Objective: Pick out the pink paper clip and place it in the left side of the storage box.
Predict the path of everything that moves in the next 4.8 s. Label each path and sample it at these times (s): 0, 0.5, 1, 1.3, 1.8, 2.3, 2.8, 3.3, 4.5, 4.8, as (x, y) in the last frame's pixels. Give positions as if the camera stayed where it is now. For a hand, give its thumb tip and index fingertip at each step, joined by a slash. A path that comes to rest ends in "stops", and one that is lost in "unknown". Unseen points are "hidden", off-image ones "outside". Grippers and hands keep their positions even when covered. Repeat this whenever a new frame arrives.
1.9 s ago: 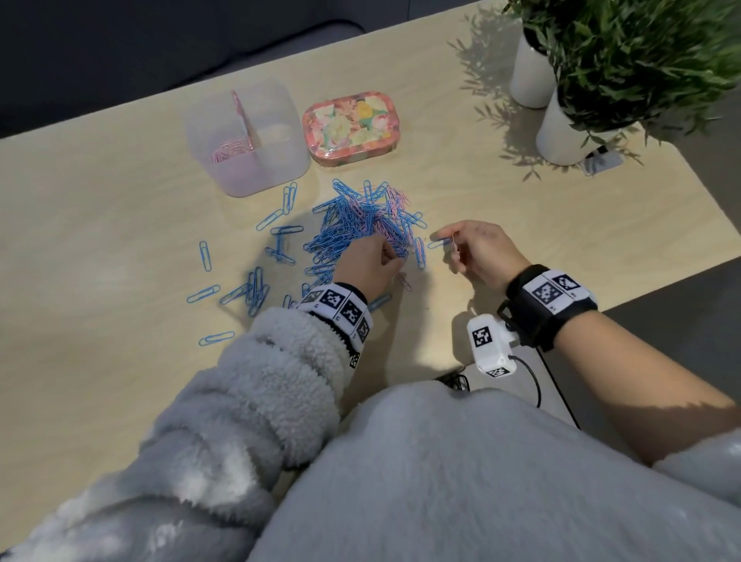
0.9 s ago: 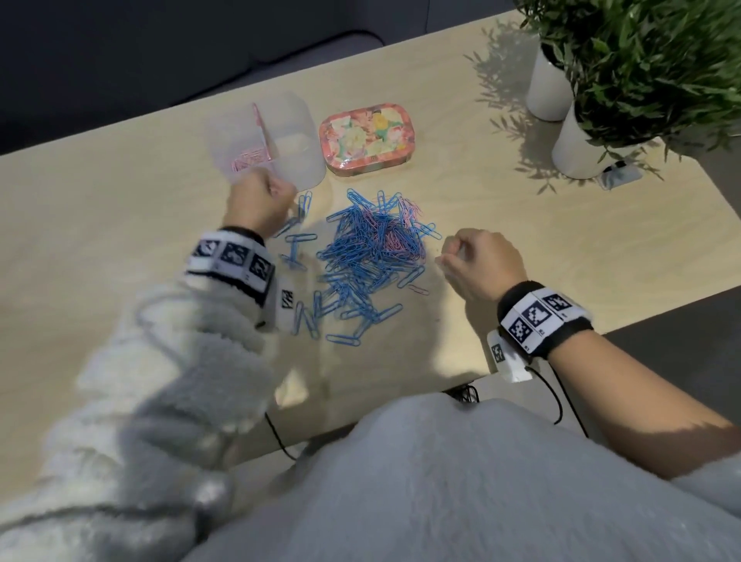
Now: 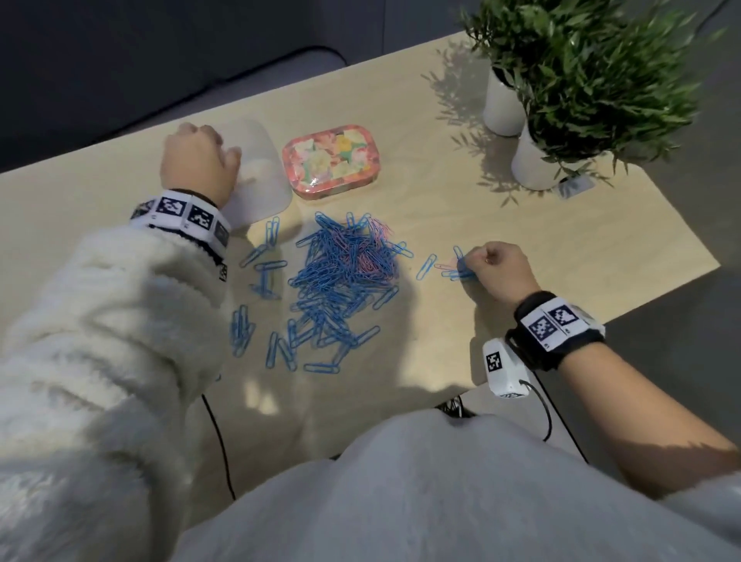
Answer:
pile of blue and pink paper clips: (344, 267) (342, 261) (347, 254) (338, 254) (332, 248) (331, 246) (319, 245) (318, 284) (348, 305) (347, 311)
small bunch of pink paper clips: hidden hidden (460, 266) (377, 266) (394, 269) (397, 274) (360, 177) (206, 173) hidden hidden
left hand: (230, 146)/(217, 145) (417, 295)/(428, 268) (367, 292)/(368, 271) (355, 313)/(356, 302) (367, 279)/(372, 257) (353, 281)/(361, 279) (359, 258)/(363, 261) (211, 230)/(216, 231) (368, 244)/(367, 236) (357, 246)/(357, 239)
right hand: (471, 260)/(472, 268) (449, 265)/(447, 272) (443, 232)/(449, 244) (374, 258)/(393, 262) (415, 251)/(413, 248) (404, 271)/(402, 272) (355, 173)/(362, 183) (200, 156)/(194, 157) (398, 229)/(395, 220) (391, 217)/(393, 222)

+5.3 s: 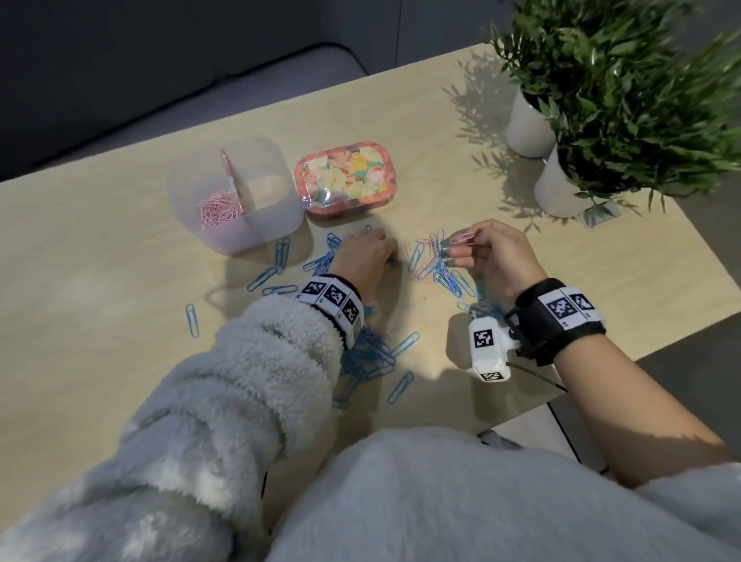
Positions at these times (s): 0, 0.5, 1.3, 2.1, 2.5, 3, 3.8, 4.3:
pile of blue and pink paper clips: (365, 348) (334, 261) (362, 332) stops
small bunch of pink paper clips: (465, 239) (479, 240) hidden (484, 279) (497, 272) (475, 274) (478, 272) (483, 263)
left hand: (390, 257)/(393, 252) (411, 248)/(407, 238) (427, 278)/(426, 277) (387, 248)/(391, 256) (396, 271)/(395, 260) (398, 262)/(395, 257) (401, 274)/(407, 276) (397, 273)/(409, 274)
right hand: (475, 246)/(466, 240) (445, 240)/(460, 254) (494, 253)/(487, 258) (457, 284)/(471, 291) (475, 273)/(480, 283) (471, 281)/(470, 283) (487, 266)/(490, 271) (466, 274)/(472, 280)

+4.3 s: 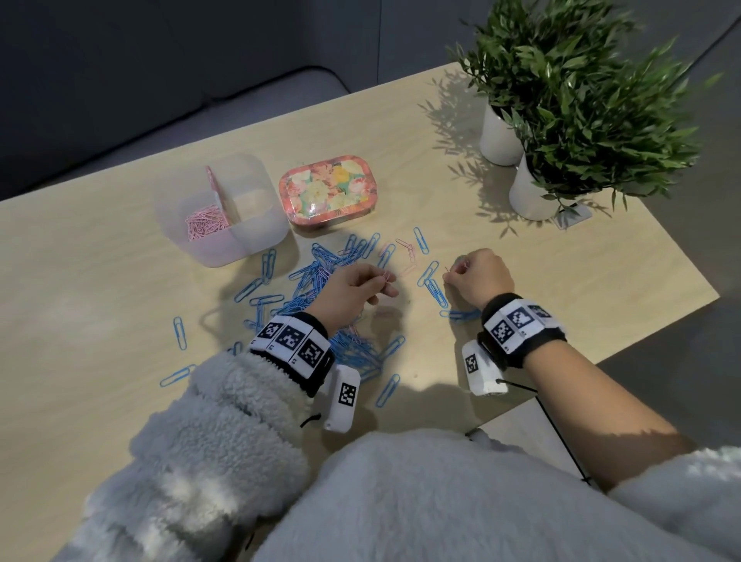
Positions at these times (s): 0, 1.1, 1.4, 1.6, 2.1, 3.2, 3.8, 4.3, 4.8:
small bunch of pink paper clips: (463, 265) (403, 260) (403, 268) (431, 258) (462, 244) hidden (396, 247) (339, 218) (268, 183)
left hand: (380, 278)/(392, 279) (375, 262)/(383, 261) (382, 272)/(384, 270) (390, 278)/(389, 276) (398, 301)/(391, 290) (384, 274)/(381, 269) (358, 224)/(364, 226) (381, 243)/(377, 241) (274, 276)/(266, 286)
right hand: (448, 277)/(454, 283) (406, 258)/(403, 261) (410, 260)/(409, 268) (401, 260)/(405, 268) (468, 243)/(468, 243) (408, 253)/(407, 260) (405, 240)/(394, 250) (445, 255)/(436, 262) (275, 169)/(250, 173)

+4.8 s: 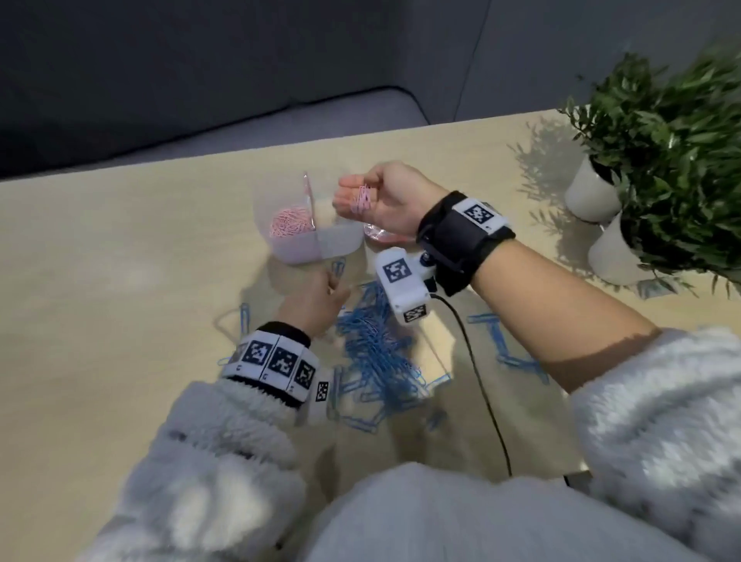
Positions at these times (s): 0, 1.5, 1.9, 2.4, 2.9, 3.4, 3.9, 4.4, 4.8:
pile of blue and pink paper clips: (376, 348) (385, 338) (383, 343) (385, 344) (385, 344) (385, 344) (391, 312) (379, 311) (359, 320)
small bunch of pink paper clips: hidden hidden (462, 350) (486, 340) (442, 342) (397, 344) (422, 332) (424, 296) (425, 267)
left hand: (344, 285)/(336, 293) (354, 375)/(356, 376) (422, 380)/(418, 364) (412, 369)/(409, 355) (405, 343)/(405, 344) (360, 353)/(357, 343) (399, 328)/(407, 319) (394, 337)/(382, 348) (404, 337)/(400, 337)
right hand: (371, 186)/(349, 186) (436, 349)/(442, 354) (463, 350)/(465, 346) (499, 339)/(499, 323) (458, 349)/(453, 357) (410, 363)/(404, 356) (439, 342)/(430, 332) (441, 338)/(439, 339) (431, 264)/(428, 268)

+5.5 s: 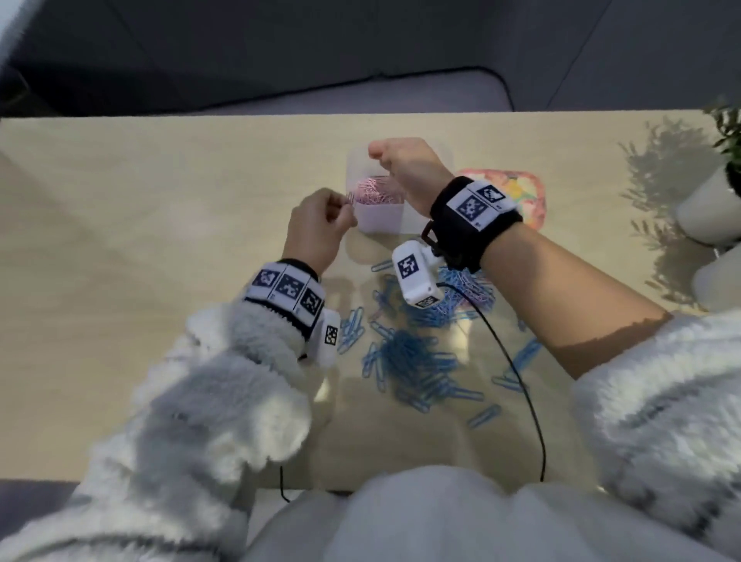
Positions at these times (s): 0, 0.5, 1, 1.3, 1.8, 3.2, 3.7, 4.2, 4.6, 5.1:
pile of blue and pink paper clips: (419, 342) (419, 342) (419, 342) (419, 342) (419, 342) (419, 342) (419, 342) (419, 342) (419, 342) (444, 340)
pink paper clip: (351, 200) (382, 189) hidden hidden hidden hidden hidden hidden hidden hidden
small bunch of pink paper clips: hidden hidden hidden (446, 317) (450, 324) (482, 312) (388, 186) hidden hidden hidden
left hand: (348, 210)/(350, 212) (376, 188)/(376, 189) (378, 313)/(369, 310) (370, 309)/(384, 300) (383, 324)/(383, 314) (417, 314)/(414, 312) (367, 262)/(372, 262) (380, 184)/(380, 170) (435, 310)/(438, 304) (440, 295)/(439, 281)
right hand: (376, 164)/(367, 172) (473, 295)/(455, 291) (433, 332)/(424, 333) (471, 324)/(459, 323) (467, 320)/(459, 321) (473, 304)/(472, 305) (378, 143)/(377, 159) (498, 265)/(489, 267) (479, 330)/(476, 328) (477, 314)/(477, 316)

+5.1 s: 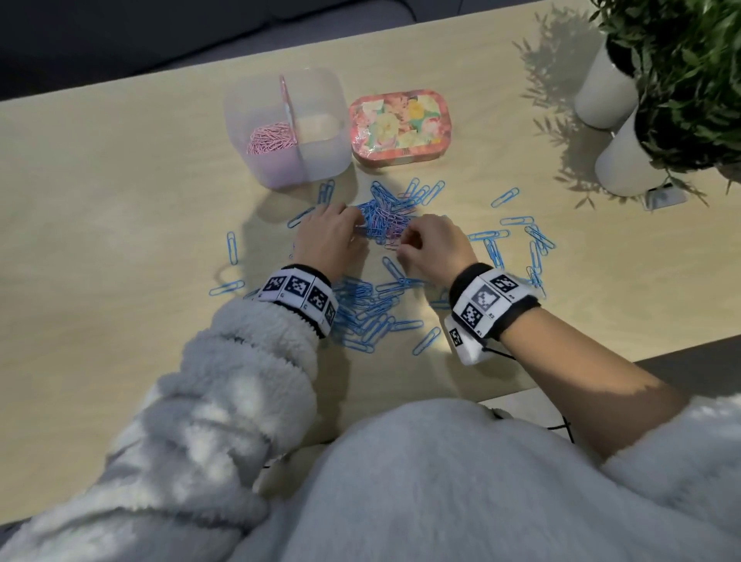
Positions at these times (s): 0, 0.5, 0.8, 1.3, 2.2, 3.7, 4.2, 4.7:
pile of blue and pink paper clips: (370, 278) (377, 298) stops
small bunch of pink paper clips: (394, 241) (397, 235) (397, 234) (398, 233) (401, 231) (455, 237) (474, 238) (494, 238)
left hand: (362, 235)/(360, 222) (324, 258)/(329, 253) (282, 243)/(295, 242) (323, 260)/(313, 261) (378, 213)/(376, 216) (359, 220)/(361, 216) (389, 244)/(382, 234) (383, 231)/(385, 230)
right hand: (402, 245)/(403, 247) (423, 241)/(410, 244) (377, 246)/(376, 246) (434, 229)/(422, 231) (413, 221)/(423, 233) (455, 243)/(446, 238) (461, 238)/(466, 247) (500, 230)/(505, 233)

